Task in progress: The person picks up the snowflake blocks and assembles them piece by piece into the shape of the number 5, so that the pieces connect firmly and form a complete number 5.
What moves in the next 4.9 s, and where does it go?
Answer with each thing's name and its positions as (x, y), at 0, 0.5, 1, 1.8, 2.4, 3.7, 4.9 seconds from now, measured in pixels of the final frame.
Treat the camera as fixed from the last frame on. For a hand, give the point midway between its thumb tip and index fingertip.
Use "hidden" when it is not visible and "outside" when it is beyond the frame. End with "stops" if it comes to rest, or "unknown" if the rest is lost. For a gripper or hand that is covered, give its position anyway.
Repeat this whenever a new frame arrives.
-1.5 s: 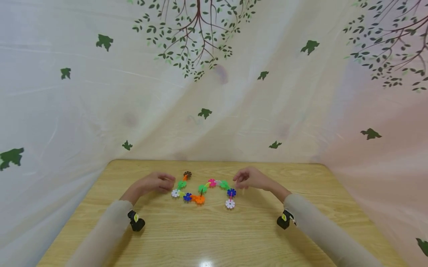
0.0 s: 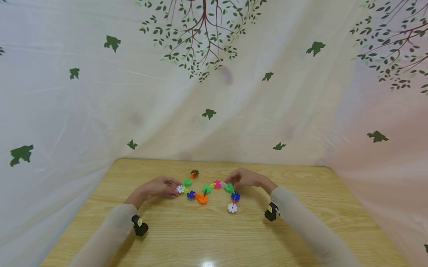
colorful snowflake block number 5: (207, 190) (212, 190) (215, 190) (217, 191) stops
left hand: (180, 188) (186, 184) (190, 179) (198, 174) (203, 173) stops
right hand: (230, 186) (235, 193) (237, 199) (235, 208) (235, 211) stops

